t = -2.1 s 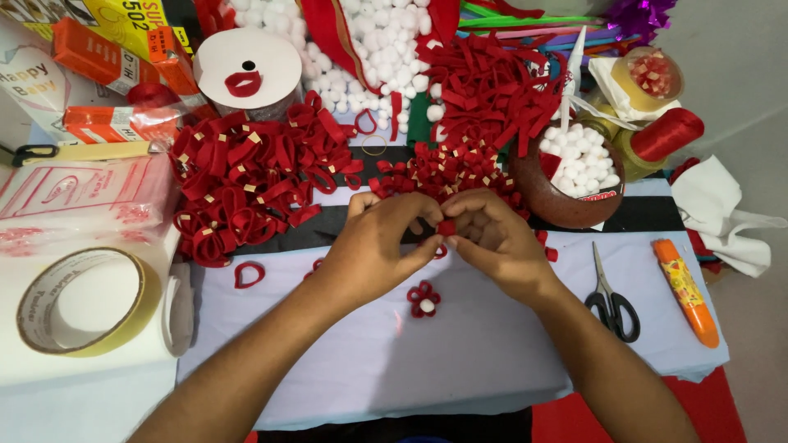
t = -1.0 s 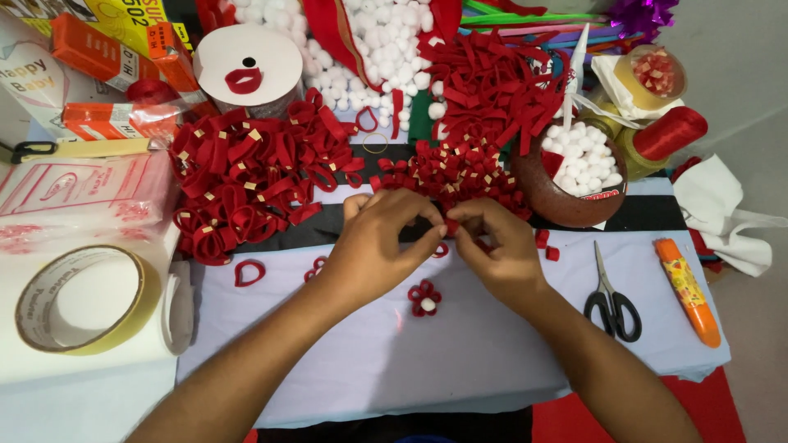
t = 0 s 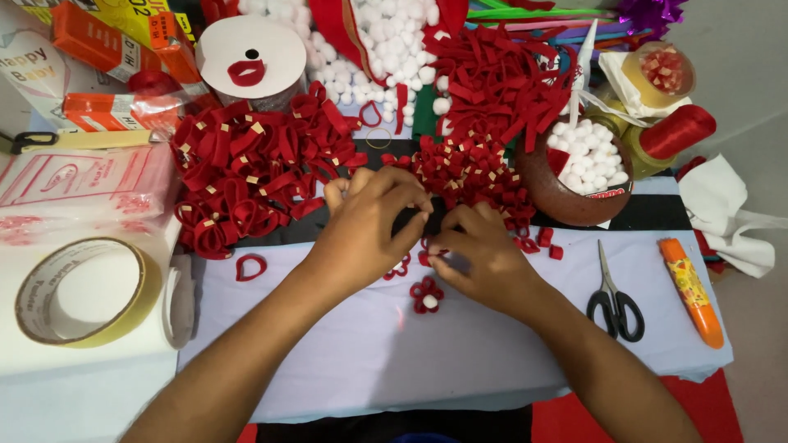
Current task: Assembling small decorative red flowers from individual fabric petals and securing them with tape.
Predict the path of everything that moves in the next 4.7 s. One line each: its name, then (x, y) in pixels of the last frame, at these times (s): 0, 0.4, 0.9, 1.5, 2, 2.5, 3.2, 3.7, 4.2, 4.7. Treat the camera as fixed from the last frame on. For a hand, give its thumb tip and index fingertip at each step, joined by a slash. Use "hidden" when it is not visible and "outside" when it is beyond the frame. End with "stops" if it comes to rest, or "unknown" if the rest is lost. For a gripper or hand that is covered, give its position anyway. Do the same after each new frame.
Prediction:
left hand: (424, 221)/(422, 212) (421, 241)/(418, 231) (417, 257)/(418, 250) (419, 252)/(417, 247) (429, 246)/(419, 240) (422, 212)/(416, 204) (416, 212)/(409, 206) (415, 215)/(409, 209) (416, 217)/(411, 206) (427, 227)/(422, 209)
right hand: (428, 256)/(434, 252) (461, 217)/(464, 215) (464, 216)/(459, 214) (467, 212)/(462, 210) (467, 212)/(463, 212) (468, 214)/(468, 207) (459, 226)/(461, 210) (454, 226)/(459, 216) (455, 214)/(455, 208) (446, 221)/(441, 214)

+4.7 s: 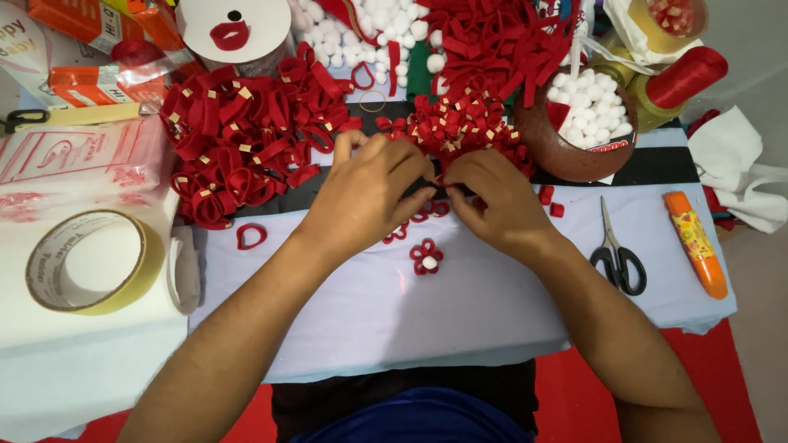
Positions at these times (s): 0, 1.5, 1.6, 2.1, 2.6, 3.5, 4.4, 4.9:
red fabric petal loop: (440, 183) (441, 219) stops
red fabric petal with tape tab: hidden hidden hidden hidden hidden (450, 166) (445, 175) (442, 181)
left hand: (428, 193)/(422, 174) (421, 190)/(416, 185) (421, 191)/(416, 187) (421, 206)/(415, 198) (420, 200)/(418, 193) (413, 176)/(412, 166) (422, 180)/(419, 170) (418, 181)/(415, 170)
right hand: (448, 186)/(443, 179) (452, 226)/(453, 227) (450, 232)/(455, 234) (445, 234)/(454, 233) (453, 207)/(451, 212) (461, 178)/(460, 166) (454, 177)/(446, 168) (469, 190)/(483, 182)

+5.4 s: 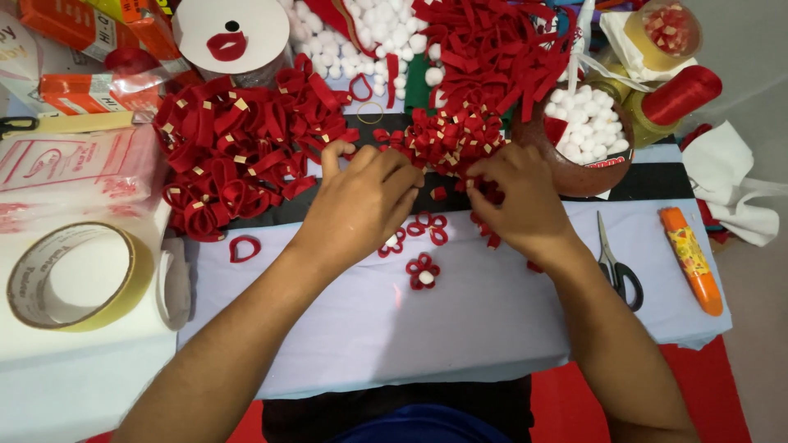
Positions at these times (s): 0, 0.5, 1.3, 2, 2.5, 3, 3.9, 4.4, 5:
yellow masking tape roll: (80, 276) (80, 276) (80, 276) (80, 276) (80, 276) (80, 276) (80, 276) (76, 271) (480, 272)
red fabric petal with tape tab: (473, 183) (453, 194) (449, 195) (447, 199) (451, 191) (453, 196) (476, 278) (474, 271) (474, 271)
left hand: (414, 193)/(413, 182) (440, 207)/(434, 183) (444, 208)/(443, 188) (446, 207)/(446, 191) (444, 202)/(447, 183) (454, 210)/(451, 191) (214, 236)/(216, 219) (138, 275)/(117, 283) (458, 340)/(461, 331)
right hand: (472, 189)/(472, 176) (460, 196)/(449, 181) (457, 204)/(452, 180) (460, 201)/(454, 196) (456, 205)/(457, 186) (458, 202)/(453, 200) (479, 270)/(478, 274) (517, 261)/(508, 259) (558, 277)/(557, 206)

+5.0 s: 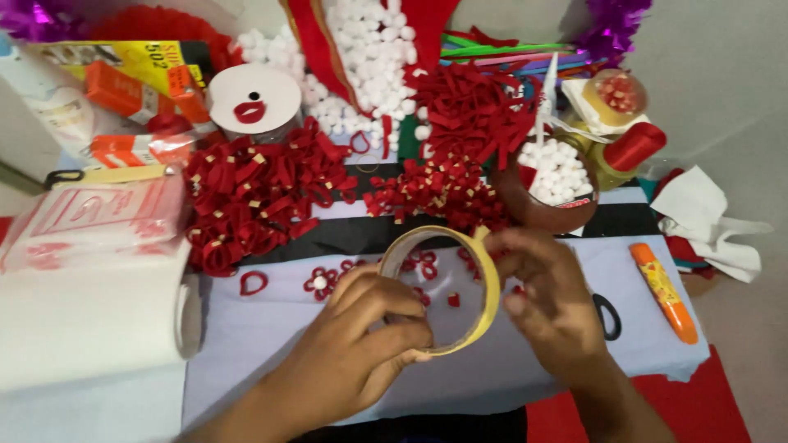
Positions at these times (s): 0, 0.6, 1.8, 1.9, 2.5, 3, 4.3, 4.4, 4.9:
yellow masking tape roll: (440, 290) (445, 257) (420, 306) (422, 306) (421, 307) (425, 320) stops
black-handled scissors: (605, 313) (605, 313) (581, 295) (584, 300) (608, 322) (502, 361) (497, 353) stops
left hand: (421, 346)/(427, 342) (429, 304)/(429, 284) (425, 357)/(446, 270) (426, 359)/(438, 262) (426, 365)/(439, 258) (431, 380)/(454, 282) stops
right hand: (510, 297)/(509, 238) (483, 222)/(481, 219) (559, 300)/(581, 278) (562, 315)/(595, 301) (612, 340)/(604, 334) (512, 409)/(479, 375) (498, 380)/(480, 373) stops

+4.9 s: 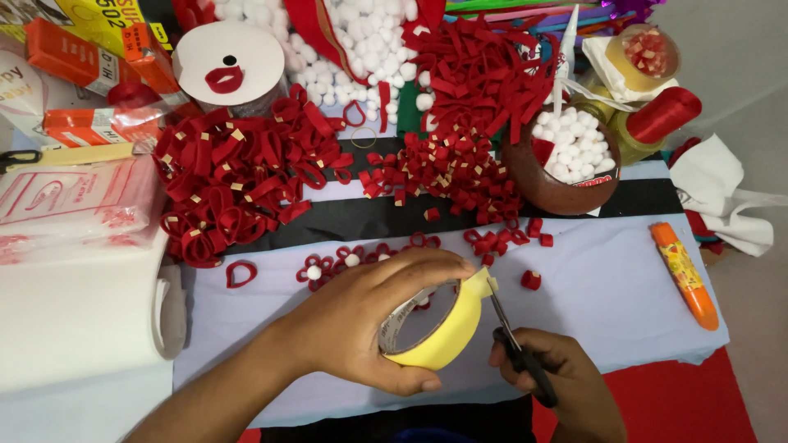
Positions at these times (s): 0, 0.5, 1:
right hand: (507, 370)/(494, 364) (512, 373)/(476, 360) (524, 352)/(488, 342)

